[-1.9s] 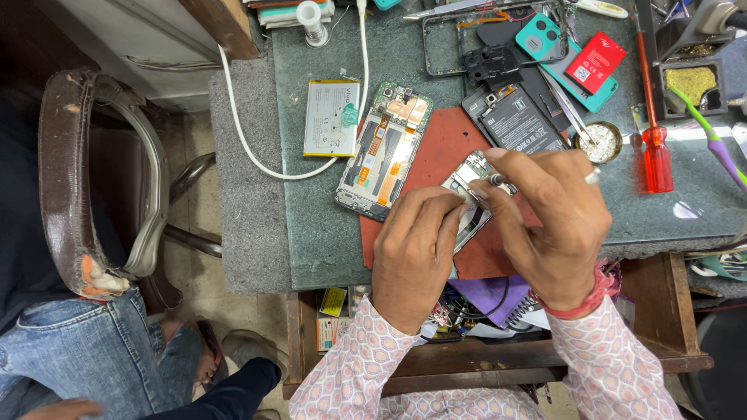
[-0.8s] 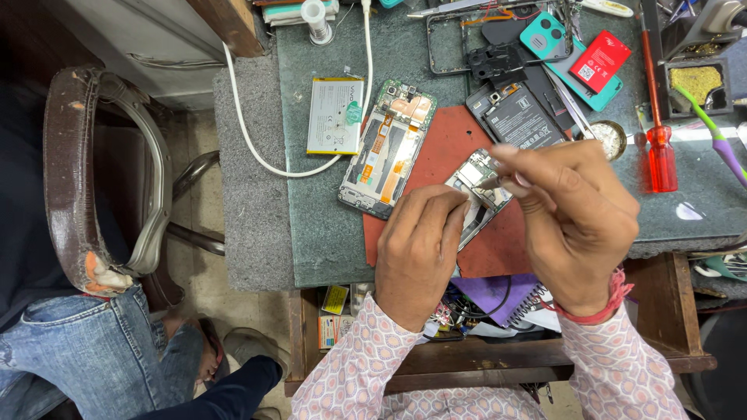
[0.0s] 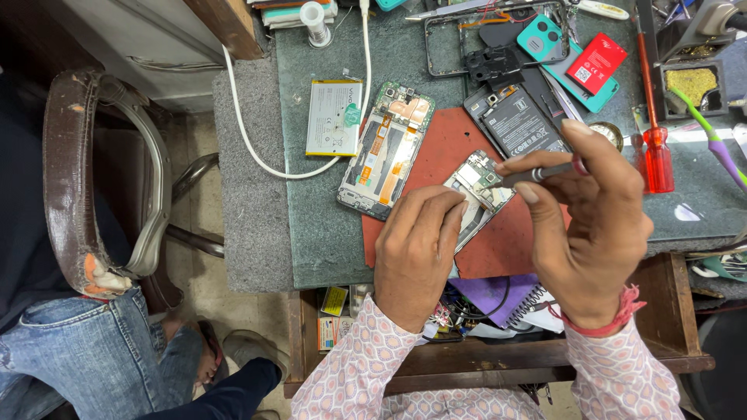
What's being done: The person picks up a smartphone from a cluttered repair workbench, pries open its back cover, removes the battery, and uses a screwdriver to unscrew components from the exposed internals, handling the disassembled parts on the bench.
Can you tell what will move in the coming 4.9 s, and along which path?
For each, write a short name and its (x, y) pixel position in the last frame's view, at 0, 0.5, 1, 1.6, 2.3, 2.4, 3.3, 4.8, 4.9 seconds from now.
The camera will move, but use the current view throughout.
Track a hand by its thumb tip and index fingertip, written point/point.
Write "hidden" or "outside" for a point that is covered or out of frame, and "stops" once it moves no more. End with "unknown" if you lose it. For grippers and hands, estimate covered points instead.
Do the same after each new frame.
gray precision screwdriver with pink cap: (535, 175) (513, 184) (497, 158) (486, 159) (475, 162) (484, 152) (485, 159) (569, 190) (571, 193)
right hand: (524, 180)/(573, 124) (506, 187)/(548, 139) (497, 163)/(523, 119) (482, 164)/(503, 118) (483, 162)/(470, 127) (479, 163)/(473, 124) (489, 162)/(478, 121) (580, 175)/(609, 147) (585, 180)/(616, 151)

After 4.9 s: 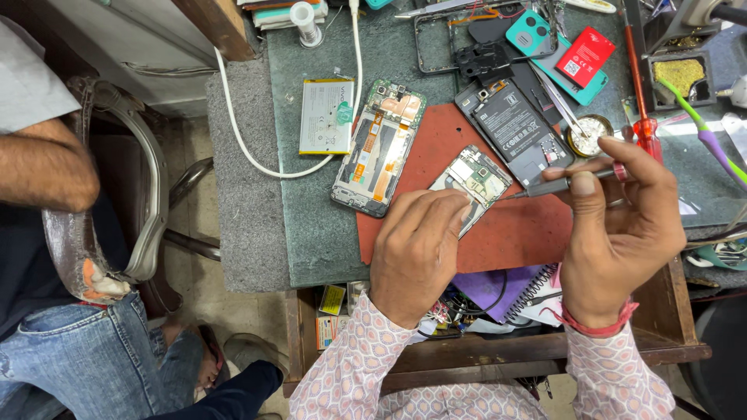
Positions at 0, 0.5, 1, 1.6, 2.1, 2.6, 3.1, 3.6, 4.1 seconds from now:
gray precision screwdriver with pink cap: (565, 183) (559, 178) (556, 177) (553, 176) (545, 207) (581, 181) (576, 165) (623, 177) (641, 188)
left hand: (461, 214)/(463, 198) (472, 220)/(472, 208) (463, 220)/(466, 206) (460, 218)/(457, 207) (470, 227)/(469, 217) (467, 227)/(464, 220) (467, 223)/(466, 215) (489, 223)/(490, 209) (535, 182)/(542, 162)
right hand: (578, 169)/(607, 140) (576, 166)/(592, 147) (574, 165)/(589, 145) (571, 164)/(585, 142) (513, 200)/(514, 176) (536, 175)/(545, 169) (536, 157)/(543, 146) (589, 156)/(596, 146) (613, 162)/(612, 160)

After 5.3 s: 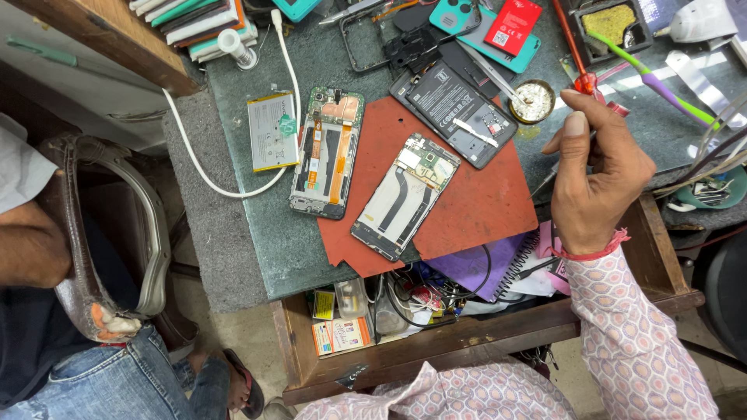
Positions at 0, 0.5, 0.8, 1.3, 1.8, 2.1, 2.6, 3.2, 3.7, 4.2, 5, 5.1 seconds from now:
opened smartphone chassis with silver interior and black flex cables: (406, 197) (406, 197) (406, 197) (406, 197) (410, 193) (416, 206) (413, 213) stops
gray precision screwdriver with pink cap: (573, 155) (572, 156) (566, 150) (573, 142) (581, 136) (584, 137) (585, 136) (593, 134) (591, 137) (586, 145) (580, 155) (581, 155)
right hand: (574, 115)/(565, 103) (575, 113)/(566, 104) (569, 110)/(559, 100) (583, 108)/(581, 86) (595, 110)/(646, 68) (596, 111)/(652, 72) (594, 119)/(655, 75) (591, 127)/(666, 81) (597, 125)/(656, 84) (604, 116)/(620, 86) (583, 117)/(569, 107) (582, 116)/(567, 106)

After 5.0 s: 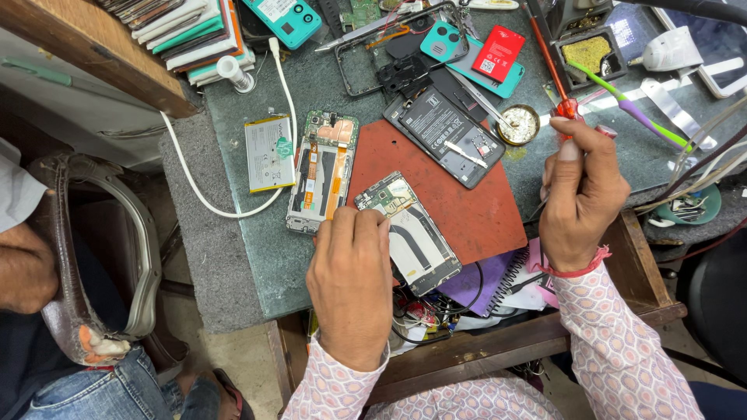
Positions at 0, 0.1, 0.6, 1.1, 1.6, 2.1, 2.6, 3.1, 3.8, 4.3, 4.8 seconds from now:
left hand: (389, 225)/(376, 223) (388, 225)/(375, 221) (386, 224)/(373, 219) (386, 225)/(374, 221) (389, 235)/(381, 227) (389, 232)/(383, 210) (388, 227)/(383, 203) (409, 220)/(402, 204) (410, 210)/(400, 210) stops
right hand: (568, 143)/(555, 133) (567, 142)/(554, 132) (564, 142)/(550, 132) (564, 141)/(548, 130) (560, 141)/(547, 131) (553, 141)/(545, 131) (548, 143)/(543, 134) (546, 143)/(542, 135) (542, 145)/(539, 137) (535, 145)/(535, 139) (534, 144)/(533, 138)

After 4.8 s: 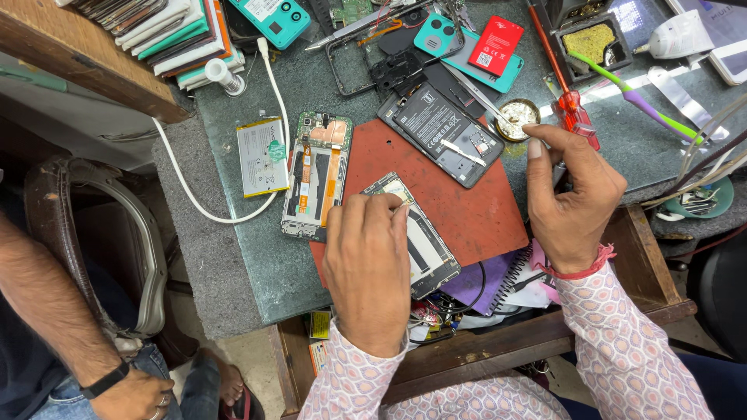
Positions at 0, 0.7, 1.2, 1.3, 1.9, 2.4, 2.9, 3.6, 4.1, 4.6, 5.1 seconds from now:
left hand: (405, 210)/(396, 209) (407, 210)/(398, 210) (412, 211)/(403, 206) (413, 211)/(404, 205) (407, 206)/(399, 201) (393, 222)/(397, 196) (406, 227)/(402, 206) (404, 213)/(400, 206) (406, 219)/(403, 218) (406, 232)/(405, 215) (407, 235)/(400, 222)

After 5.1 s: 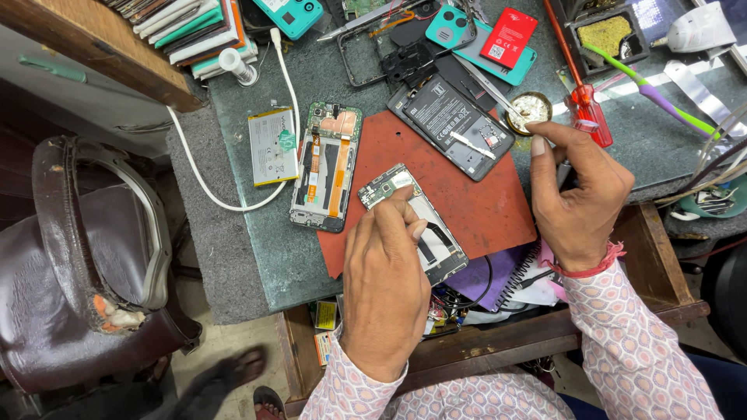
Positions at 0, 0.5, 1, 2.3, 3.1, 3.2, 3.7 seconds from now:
gray precision screwdriver with pink cap: (564, 171) (565, 173) (563, 173) (516, 212) (510, 212) (510, 211) (511, 218)
left hand: (415, 225)/(407, 213) (413, 228)/(409, 221) (418, 231)/(413, 232) (389, 235)/(377, 210) (437, 260)/(395, 218) (445, 266)/(399, 213) (423, 264)/(391, 202)
right hand: (539, 139)/(537, 133) (539, 139)/(539, 134) (540, 141)/(538, 135) (484, 193)/(476, 178) stops

